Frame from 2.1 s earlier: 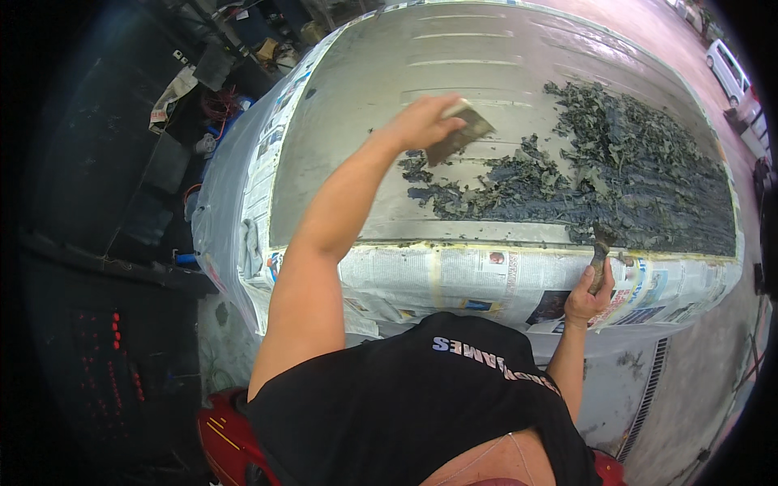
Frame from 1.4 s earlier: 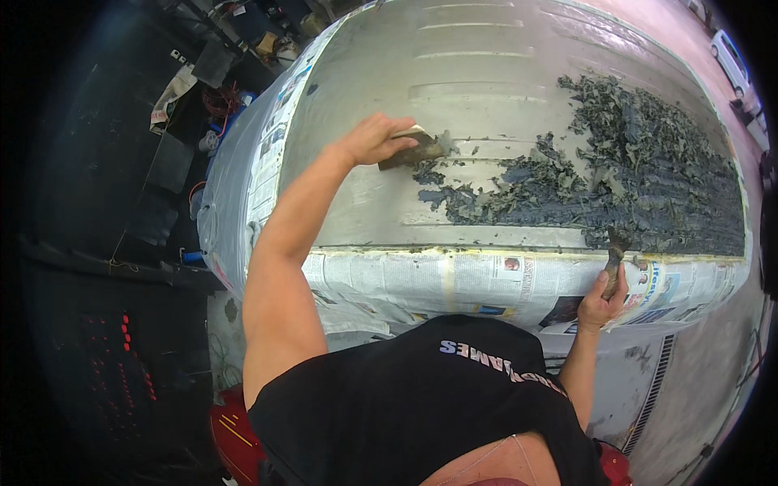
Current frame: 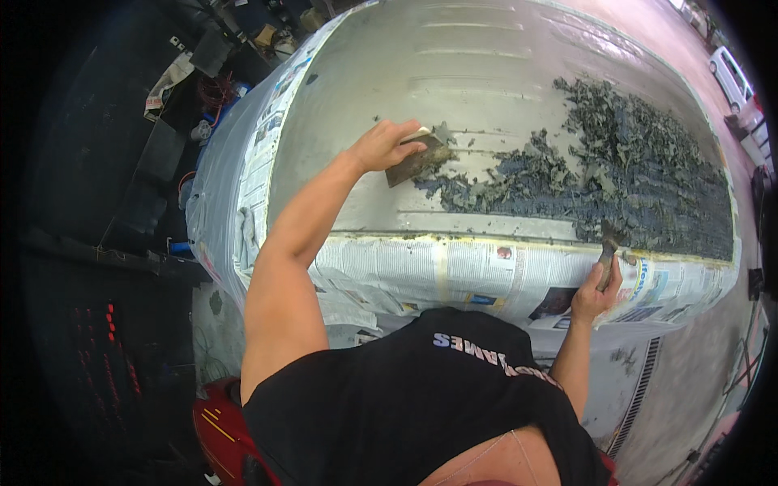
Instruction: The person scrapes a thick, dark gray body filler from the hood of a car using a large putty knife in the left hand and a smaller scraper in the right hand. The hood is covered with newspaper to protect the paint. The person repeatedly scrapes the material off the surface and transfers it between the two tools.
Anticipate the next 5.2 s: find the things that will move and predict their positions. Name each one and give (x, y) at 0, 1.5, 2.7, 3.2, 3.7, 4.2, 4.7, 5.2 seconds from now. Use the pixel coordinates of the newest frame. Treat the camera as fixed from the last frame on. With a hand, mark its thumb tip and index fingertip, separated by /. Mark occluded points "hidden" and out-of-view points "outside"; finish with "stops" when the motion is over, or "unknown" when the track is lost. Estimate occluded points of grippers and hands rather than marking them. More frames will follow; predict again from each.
wide metal putty knife: (416, 158) (418, 151) (402, 164) (388, 162) (485, 157) (580, 124) (581, 128) (599, 121)
small scraper with wooden handle: (608, 254) (610, 255) (611, 252) (610, 252) (608, 253) (604, 249) (643, 188) (640, 158)
left hand: (423, 143)/(411, 133) (430, 142)/(421, 131) (416, 152)/(404, 142) (391, 149)/(380, 142) (482, 155)/(468, 143) (581, 116)/(572, 102) (591, 105)/(579, 95) (606, 95)/(595, 92)
right hand: (598, 267)/(614, 257) (599, 265)/(615, 256) (600, 265)/(614, 256) (600, 265)/(615, 256) (599, 263)/(615, 255) (594, 262)/(611, 254) (638, 210)/(652, 192) (640, 194)/(641, 171)

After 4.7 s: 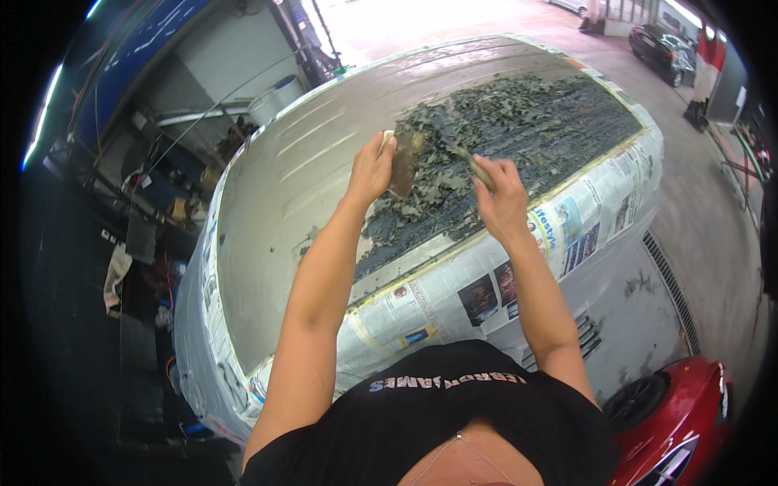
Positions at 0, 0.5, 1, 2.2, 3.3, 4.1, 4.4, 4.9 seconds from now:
wide metal putty knife: (402, 162) (407, 146) (308, 163) (294, 255) (285, 289) (305, 286) (303, 287) (301, 295)
small scraper with wooden handle: (470, 163) (454, 144) (494, 122) (526, 210) (531, 210) stops
left hand: (393, 140)/(387, 139) (395, 124)/(392, 128) (283, 163)/(288, 161) (285, 248)/(275, 247) (275, 289)/(272, 290) (299, 286)/(298, 287) (297, 289)/(293, 289) (293, 301)/(290, 301)
right hand: (481, 182)/(479, 159) (477, 169)/(462, 153) (495, 133)/(490, 114) (528, 223)/(535, 214) (529, 226)/(539, 215) (524, 229)/(535, 218) (527, 230)/(537, 219) (528, 234)/(538, 224)

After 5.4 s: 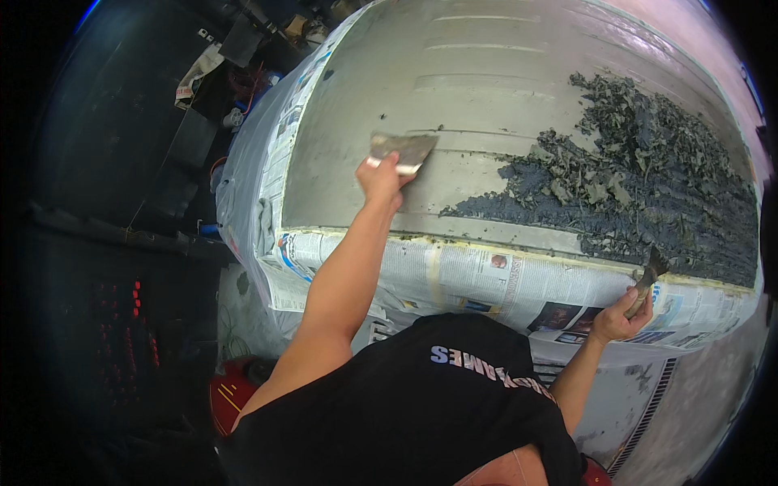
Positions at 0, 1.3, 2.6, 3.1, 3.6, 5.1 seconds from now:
wide metal putty knife: (402, 152) (464, 98) (474, 113) (486, 108) (490, 118) (392, 144)
left hand: (394, 154)/(388, 152) (464, 90)/(462, 75) (490, 96)/(483, 84) (507, 95)/(497, 81) (510, 106)/(503, 91) (380, 135)/(376, 132)

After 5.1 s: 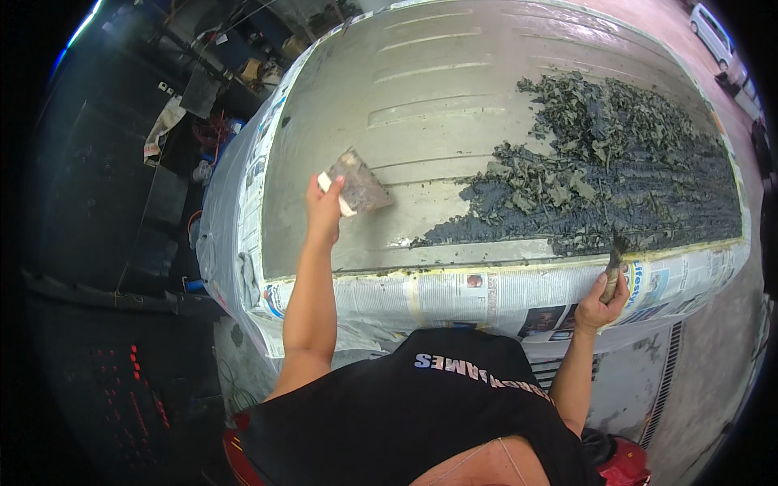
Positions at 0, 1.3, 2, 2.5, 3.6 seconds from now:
wide metal putty knife: (356, 183) (370, 211) (462, 207) (519, 206) (329, 253)
small scraper with wooden handle: (614, 265) (615, 258) (614, 259) (613, 261) (428, 224)
left hand: (343, 177)/(339, 174) (365, 195)/(355, 193) (471, 207)/(463, 188) (529, 207)/(523, 185) (318, 266)/(309, 261)
right hand: (603, 277)/(619, 272) (605, 270)/(621, 264) (602, 270)/(620, 266) (601, 270)/(620, 266) (441, 235)/(435, 217)

